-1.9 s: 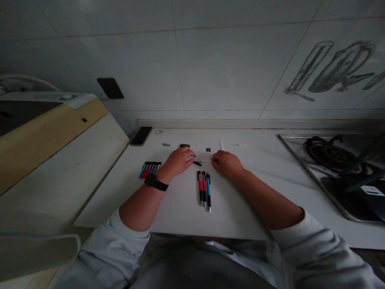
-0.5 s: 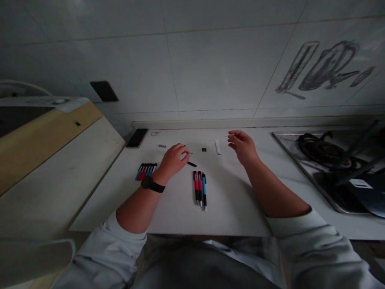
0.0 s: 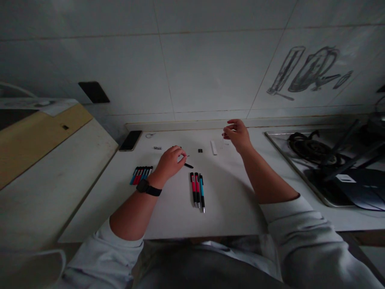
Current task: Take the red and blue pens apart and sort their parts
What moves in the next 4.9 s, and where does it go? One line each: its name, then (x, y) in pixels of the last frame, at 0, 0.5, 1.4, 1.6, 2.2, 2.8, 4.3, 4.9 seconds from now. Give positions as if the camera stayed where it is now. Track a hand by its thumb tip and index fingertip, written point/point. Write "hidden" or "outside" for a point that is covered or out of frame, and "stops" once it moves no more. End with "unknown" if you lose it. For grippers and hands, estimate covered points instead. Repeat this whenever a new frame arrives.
right hand: (224, 129)/(227, 124) (219, 143)/(218, 137) (219, 145)/(216, 141) (218, 145)/(215, 143) (218, 145)/(215, 143) (216, 143)/(215, 140) (204, 148)/(203, 149) (205, 148)/(203, 149)

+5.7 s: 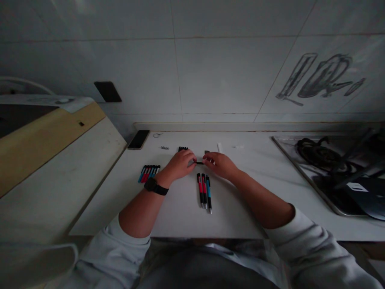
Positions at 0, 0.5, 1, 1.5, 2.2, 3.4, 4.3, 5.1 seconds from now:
black pen grip section: (199, 163) (202, 159) (203, 159) (202, 156) (203, 158) (205, 155) (203, 158) (204, 158)
silver pen tip: hidden hidden (197, 158) (197, 156) (197, 157) (172, 140) hidden hidden
left hand: (195, 164)/(196, 163) (197, 160)/(198, 159) (198, 159)/(199, 161) (197, 157)/(198, 158) (197, 158)/(198, 157) (174, 142)/(174, 141) (168, 149)/(170, 149) (167, 150)/(170, 149)
right hand: (204, 161)/(203, 161) (206, 159)/(206, 163) (206, 156)/(207, 165) (206, 156)/(206, 162) (204, 156)/(206, 162) (208, 157)/(208, 155) (207, 159)/(205, 157) (207, 159)/(205, 158)

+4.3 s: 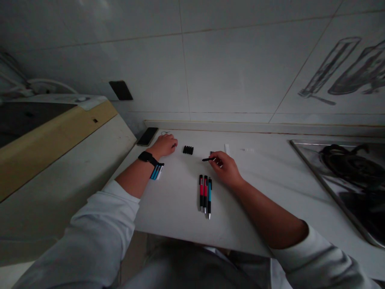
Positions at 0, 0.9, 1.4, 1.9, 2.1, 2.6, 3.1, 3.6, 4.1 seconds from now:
black pen grip section: (207, 159) (208, 160) (207, 160) (206, 161) (206, 161) (206, 161) (207, 161) (208, 162) (193, 149)
left hand: (174, 148)/(176, 147) (173, 148)/(176, 147) (170, 141)/(172, 141) (165, 147)/(167, 148) (167, 147)/(168, 147) (168, 147)/(169, 145) (195, 159)/(199, 151) (207, 167)/(213, 158) (195, 156)/(196, 148)
right hand: (211, 161)/(209, 159) (211, 161)/(210, 159) (211, 162)/(209, 159) (210, 162)/(209, 160) (210, 163)/(208, 160) (210, 163)/(208, 161) (211, 161)/(208, 158) (211, 160)/(212, 151) (212, 160)/(210, 153)

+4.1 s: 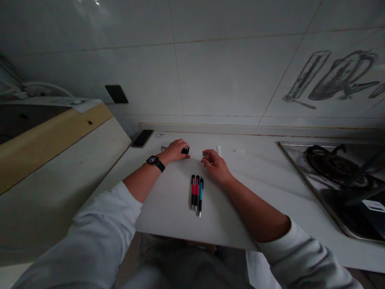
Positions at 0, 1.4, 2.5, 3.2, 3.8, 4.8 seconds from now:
blue pen barrel: (200, 194) (200, 194) (200, 195) (210, 189) (199, 164) (199, 160)
black pen grip section with silver tip: (200, 207) (200, 207) (200, 207) (210, 200) hidden (208, 163)
left hand: (189, 157)/(189, 149) (189, 162)/(189, 153) (188, 163)/(189, 155) (189, 162)/(190, 153) (199, 167)/(202, 163) (191, 160)/(191, 159)
right hand: (203, 161)/(203, 154) (203, 177)/(201, 177) (205, 182)/(201, 183) (206, 180)/(209, 181) (205, 168)/(203, 159) (209, 161)/(208, 166)

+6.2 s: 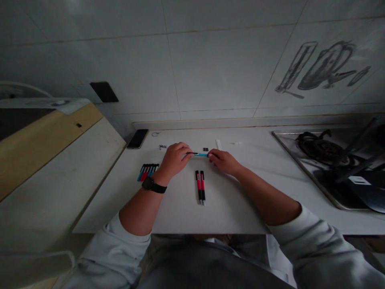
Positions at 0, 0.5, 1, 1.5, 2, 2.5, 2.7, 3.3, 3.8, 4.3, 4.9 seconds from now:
blue pen barrel: (200, 154) (199, 156) (193, 152) (189, 158) (172, 156) (167, 171) (168, 171) (158, 173) stops
black pen grip section with silver tip: (212, 156) (212, 157) (218, 154) (220, 157) (219, 158) (218, 160) (218, 159) (217, 156) (207, 160) (200, 157) (194, 157)
white ink refill: hidden hidden (206, 154) (209, 156) (208, 157) (206, 158) (207, 157) (205, 153) (211, 147) (211, 150) (222, 139)
left hand: (193, 155)/(193, 154) (193, 156)/(193, 155) (187, 151)/(188, 150) (187, 154)/(189, 150) (174, 149)/(172, 148) (170, 164)/(169, 163) (170, 165)/(169, 164) (161, 166)/(162, 165) (188, 155)/(187, 153) (203, 161)/(202, 156) (199, 158)/(199, 158)
right hand: (209, 158)/(209, 158) (208, 159)/(207, 158) (212, 156)/(211, 159) (216, 159)/(214, 162) (215, 159)/(214, 162) (214, 161)/(214, 163) (214, 161)/(214, 163) (208, 158)/(208, 160) (207, 153)/(209, 154) (207, 153)/(209, 154) (218, 143)/(219, 143)

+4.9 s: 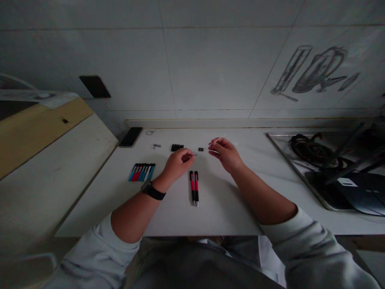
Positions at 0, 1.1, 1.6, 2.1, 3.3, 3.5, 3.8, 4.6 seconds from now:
black pen grip section with silver tip: (189, 157) (190, 158) (190, 159) (188, 156) (180, 152) (180, 152) (180, 152) (173, 149)
white ink refill: (217, 140) (217, 147) (217, 148) hidden hidden hidden hidden (215, 147)
left hand: (193, 158)/(193, 158) (194, 159)/(195, 159) (194, 159)/(195, 159) (194, 157)/(194, 157) (189, 151)/(188, 151) (188, 150)/(188, 151) (188, 150)/(188, 151) (182, 144)/(182, 145)
right hand: (213, 143)/(214, 143) (220, 148)/(219, 146) (219, 148)/(217, 146) (205, 149)/(204, 148) (207, 145)/(206, 146) (205, 148)/(205, 149) (206, 147)/(205, 148) (189, 165)/(186, 166)

